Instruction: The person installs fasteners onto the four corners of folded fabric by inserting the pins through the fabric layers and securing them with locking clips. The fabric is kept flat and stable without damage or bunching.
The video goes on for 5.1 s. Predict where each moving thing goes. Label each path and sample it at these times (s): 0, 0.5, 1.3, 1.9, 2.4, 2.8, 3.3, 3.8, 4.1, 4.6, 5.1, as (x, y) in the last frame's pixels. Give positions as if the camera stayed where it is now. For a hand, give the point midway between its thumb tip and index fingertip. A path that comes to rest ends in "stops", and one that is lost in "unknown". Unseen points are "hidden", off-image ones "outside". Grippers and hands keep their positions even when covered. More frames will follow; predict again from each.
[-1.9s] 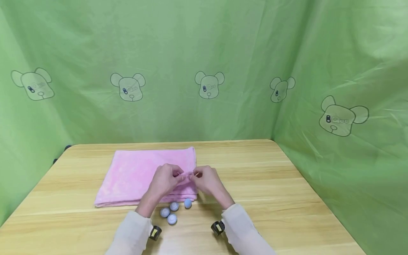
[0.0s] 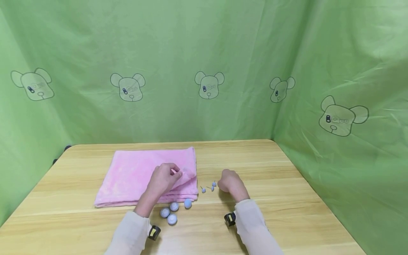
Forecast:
right hand: (234, 181) (222, 175) (198, 180) (197, 181) (197, 180) (197, 179) (196, 173) (198, 175) (198, 176) (200, 178) (200, 180)

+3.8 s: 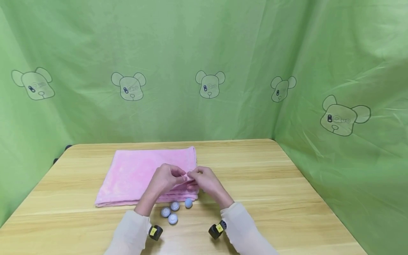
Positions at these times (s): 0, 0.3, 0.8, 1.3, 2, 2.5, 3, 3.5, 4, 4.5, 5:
round blue locking clip: (188, 204) (188, 204) (188, 204) (188, 204) (188, 204) (188, 204) (188, 200) (188, 196) (189, 192) (181, 173) (182, 168)
left hand: (197, 176) (197, 177) (198, 178) (198, 179) (196, 176) (198, 189) (199, 203) (203, 198) (198, 194) (193, 173) (194, 167)

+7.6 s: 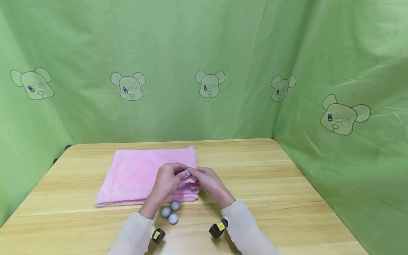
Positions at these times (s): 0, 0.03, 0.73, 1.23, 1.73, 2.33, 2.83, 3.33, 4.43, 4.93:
small blue-headed pin: hidden hidden hidden (183, 174) (166, 156) (165, 158) (165, 160) (153, 158) stops
left hand: (198, 170) (198, 170) (198, 180) (190, 178) (175, 160) (171, 165) (169, 174) (163, 171) (195, 190) (192, 186)

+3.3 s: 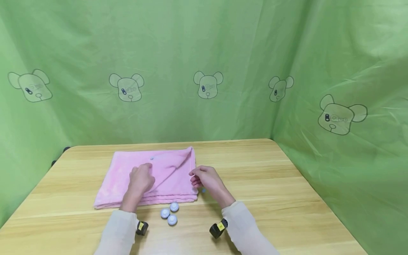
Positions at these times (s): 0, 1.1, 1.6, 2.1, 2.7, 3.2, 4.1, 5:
left hand: (162, 172) (194, 191) (190, 187) (189, 180) (194, 177) stops
right hand: (201, 172) (201, 172) (199, 175) (201, 176) (201, 174) (216, 169) (226, 180) (199, 179)

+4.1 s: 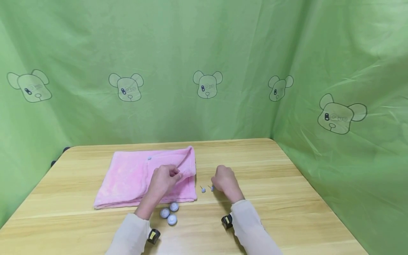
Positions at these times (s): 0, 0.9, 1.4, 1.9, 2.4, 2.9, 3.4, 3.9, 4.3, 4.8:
round blue locking clip: (173, 207) (173, 207) (173, 207) (173, 207) (173, 207) (173, 207) (173, 207) (176, 198) (179, 192) (176, 176)
left hand: (192, 174) (193, 174) (192, 173) (196, 175) (196, 178) (193, 179) (186, 195) (183, 203) (186, 195) (188, 178)
right hand: (225, 179) (199, 179) stops

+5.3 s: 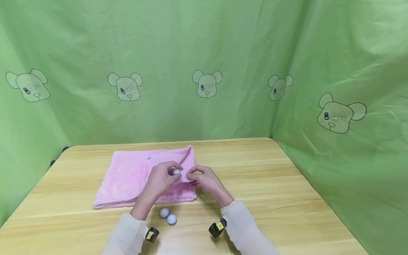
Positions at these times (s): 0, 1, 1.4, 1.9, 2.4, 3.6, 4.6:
round blue locking clip: (176, 171) (171, 175) (170, 178) (170, 176) (177, 171) (184, 173) (185, 171)
left hand: (192, 172) (183, 172) (183, 179) (184, 176) (191, 170) (196, 170) (197, 171)

